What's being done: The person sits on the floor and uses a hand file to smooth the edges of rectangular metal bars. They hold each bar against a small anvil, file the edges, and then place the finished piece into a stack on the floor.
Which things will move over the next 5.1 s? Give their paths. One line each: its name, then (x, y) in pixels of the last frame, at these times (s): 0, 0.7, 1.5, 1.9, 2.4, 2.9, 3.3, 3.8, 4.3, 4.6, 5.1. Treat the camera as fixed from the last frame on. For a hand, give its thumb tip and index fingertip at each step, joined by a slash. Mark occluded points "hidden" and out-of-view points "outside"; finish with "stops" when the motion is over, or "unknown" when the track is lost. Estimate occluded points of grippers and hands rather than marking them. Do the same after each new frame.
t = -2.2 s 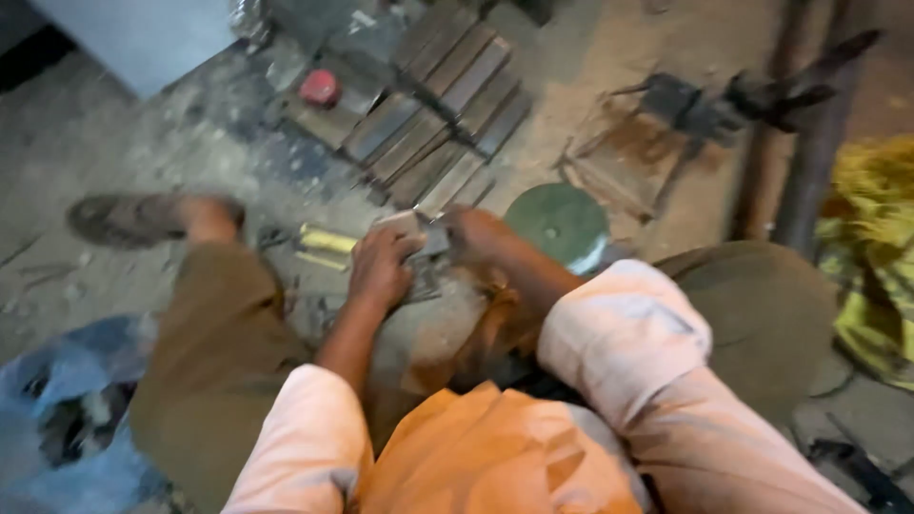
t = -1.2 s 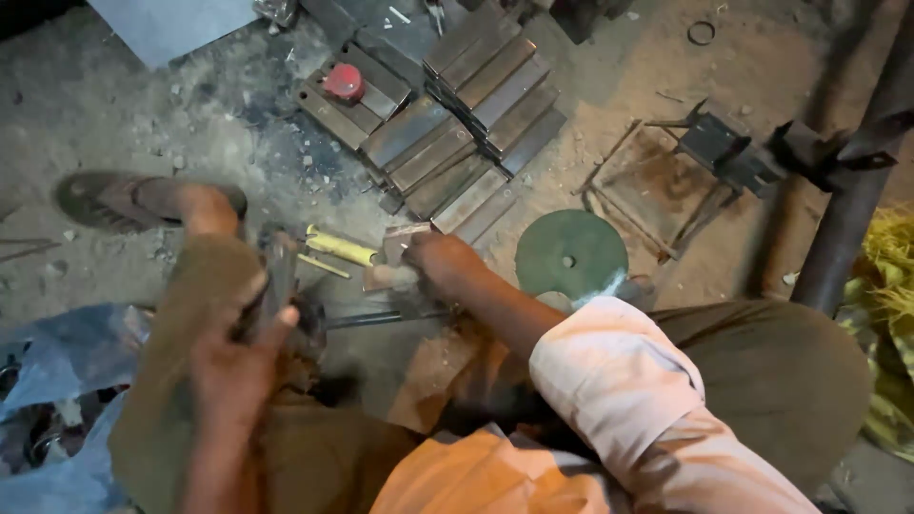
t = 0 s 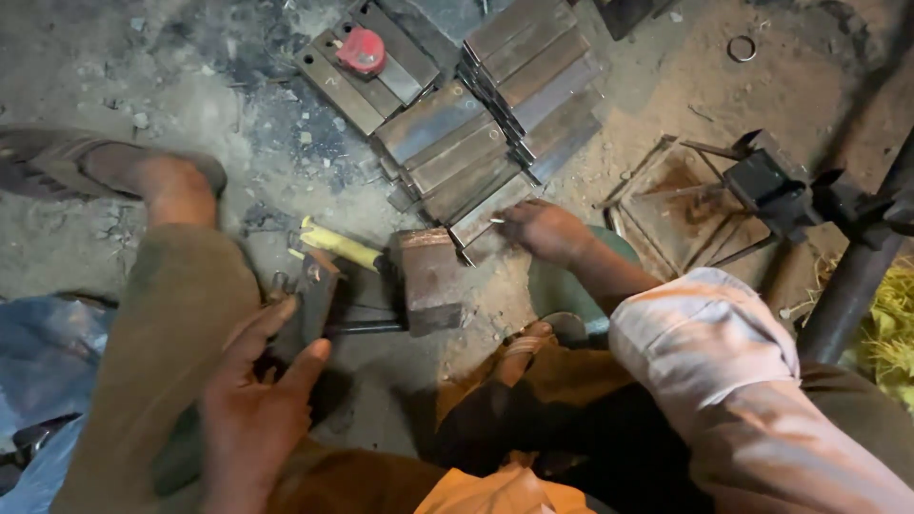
flat metal template bar with holes: (311, 307) (315, 324) (326, 319) (339, 326) (347, 315) (361, 329) (408, 311) (444, 294) (451, 295) (457, 290) (436, 286)
rectangular steel bar: (497, 237) (505, 236) (502, 217) stops
rectangular steel bar: (567, 147) (567, 147) (567, 147) (575, 134) (562, 146) (440, 253) (434, 288) (458, 297) hidden hidden hidden
small white marking stick: (497, 220) (526, 240) (567, 149) (544, 170) (509, 203) (465, 246) (467, 263) (469, 257) (467, 253) (471, 245) hidden
left hand: (321, 346)/(293, 306) (327, 359)/(305, 316) (335, 360)/(312, 317) (349, 362)/(325, 321) (352, 359)/(327, 317) (370, 361)/(350, 318) (403, 340)/(400, 297) (437, 318)/(452, 276) (437, 319)/(455, 278) (442, 311)/(462, 269) (433, 304)/(454, 260)
right hand: (514, 238)/(498, 226) (466, 270)/(511, 240) (556, 144)/(551, 154) (554, 132)/(552, 139) (564, 133)/(569, 132) (471, 276)/(470, 266) (476, 297)/(462, 281) (479, 321)/(466, 277) (478, 303)/(467, 275) (473, 279)/(468, 269) (457, 272)/(450, 254)

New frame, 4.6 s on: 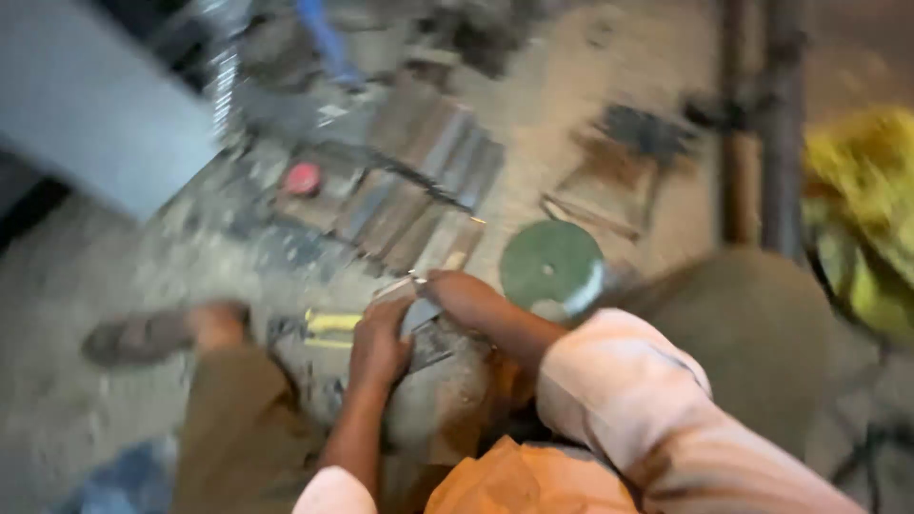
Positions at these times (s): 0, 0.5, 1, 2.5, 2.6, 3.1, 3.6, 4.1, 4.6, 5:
flat metal template bar with holes: (417, 316) (406, 319) (410, 320) (375, 318) stops
left hand: (408, 334)/(406, 297) (404, 333)/(409, 295) (406, 340)/(403, 302) (325, 355)/(313, 329) (325, 354)/(314, 328) (335, 359)/(324, 327) (340, 353)/(332, 334) (342, 352)/(333, 334) (326, 359)/(298, 323) (326, 359)/(306, 327)
right hand: (430, 303)/(427, 297) (420, 303)/(415, 293) (438, 318)/(428, 309) (421, 296)/(425, 291) (422, 297)/(425, 292) (421, 307)/(404, 285) (415, 315)/(398, 289) (415, 314)/(400, 296) (419, 314)/(422, 304) (417, 313)/(416, 300)

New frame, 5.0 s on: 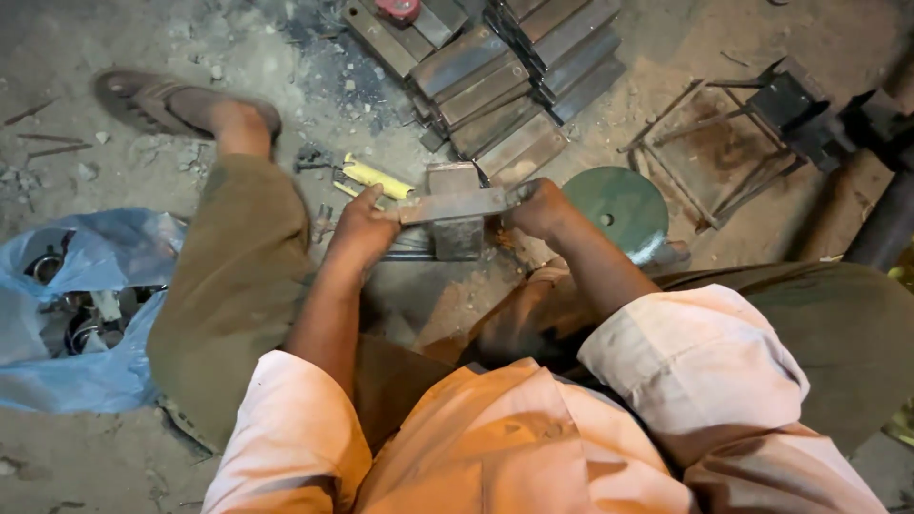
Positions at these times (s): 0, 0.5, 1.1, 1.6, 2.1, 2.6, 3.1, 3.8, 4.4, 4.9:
small white marking stick: hidden hidden hidden hidden hidden (528, 177) (502, 198) stops
left hand: (393, 226)/(380, 185) (393, 226)/(383, 185) (415, 235)/(406, 190) (423, 224)/(420, 198) (425, 225)/(419, 200) (443, 224)/(442, 183) (473, 217)/(473, 190) (471, 212)/(471, 194) stops
right hand: (501, 221)/(502, 208) (505, 221)/(506, 210) (508, 213)/(505, 189) (499, 214)/(497, 184) (501, 219)/(497, 186) (522, 196)/(521, 170) (506, 202)/(507, 192) stops

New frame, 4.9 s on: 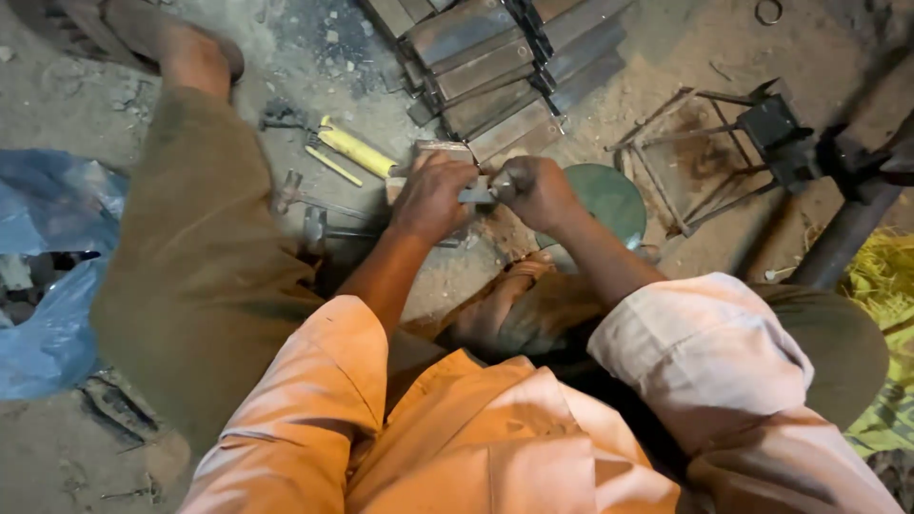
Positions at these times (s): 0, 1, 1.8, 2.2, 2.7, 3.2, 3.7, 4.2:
flat metal template bar with holes: (457, 191) (451, 194) (460, 192) (462, 194) (460, 193) (464, 192) (465, 193) (413, 108)
small white marking stick: (497, 188) hidden (495, 185) (500, 187) (506, 190) (513, 194) (572, 148) hidden
left hand: (473, 198)/(474, 183) (467, 201)/(475, 180) (468, 205)/(476, 183) (463, 196)/(479, 181) (464, 193)/(479, 181) (476, 206)/(483, 183) (465, 213)/(474, 189) (423, 143)/(405, 107)
right hand: (498, 193)/(499, 185) (489, 186)/(497, 178) (498, 189)/(498, 191) (486, 192)/(501, 184) (496, 192)/(495, 184) (501, 194)/(505, 195) (551, 163)/(551, 160) (493, 191)/(502, 164)

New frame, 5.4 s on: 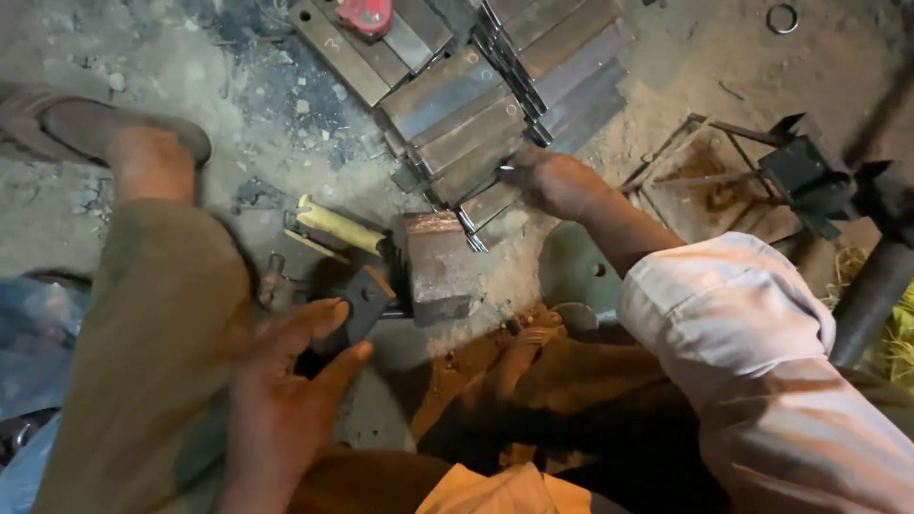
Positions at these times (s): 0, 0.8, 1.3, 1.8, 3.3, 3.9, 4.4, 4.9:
flat metal template bar with holes: (350, 314) (361, 319) (363, 319) (366, 312) (371, 318) (358, 334) (383, 314) (426, 313)
rectangular steel bar: (588, 121) (588, 121) (588, 121) (588, 121) (594, 114) (439, 230) (427, 307) (434, 324)
small white marking stick: (507, 168) (496, 166) (491, 154) hidden hidden (507, 252) (449, 294) (472, 270)
left hand: (363, 353)/(338, 315) (373, 356)/(353, 316) (374, 353)/(355, 315) (374, 350)/(354, 310) (382, 358)/(366, 318) (378, 359)/(356, 324) (384, 341)/(374, 308) (411, 337)/(422, 312)
right hand: (519, 195)/(499, 176) (508, 188)/(494, 177) (507, 171)/(499, 170) (484, 220)/(510, 180) (571, 84)/(580, 93) (497, 259)/(488, 239) (456, 319)/(450, 307) (462, 338)/(461, 277)

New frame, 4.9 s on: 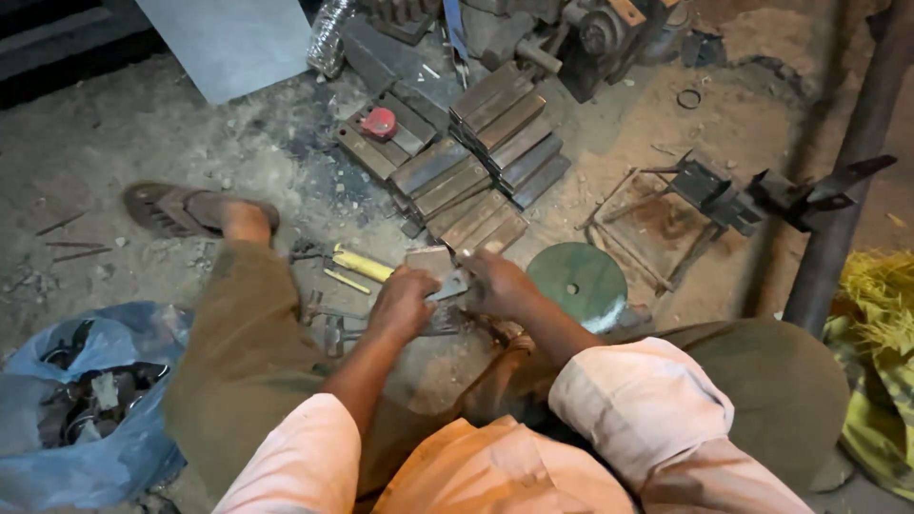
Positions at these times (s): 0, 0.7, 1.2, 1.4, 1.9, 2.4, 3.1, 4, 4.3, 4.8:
rectangular steel bar: (446, 294) hidden hidden hidden hidden hidden hidden (427, 282) stops
left hand: (431, 307)/(437, 287) (424, 301)/(435, 278) (401, 298)/(415, 270) (397, 300)/(410, 271) (390, 300)/(397, 289) (385, 307)/(386, 294) (385, 304)/(386, 290) (381, 290)/(367, 260) stops
right hand: (467, 304)/(459, 259) (460, 291)/(453, 267) (460, 290)/(449, 268) (460, 292)/(450, 270) (461, 287)/(451, 267) (464, 285)/(458, 263) (467, 282)/(459, 263) (476, 267)/(474, 265) (476, 264)/(477, 260) (483, 262)/(480, 257)

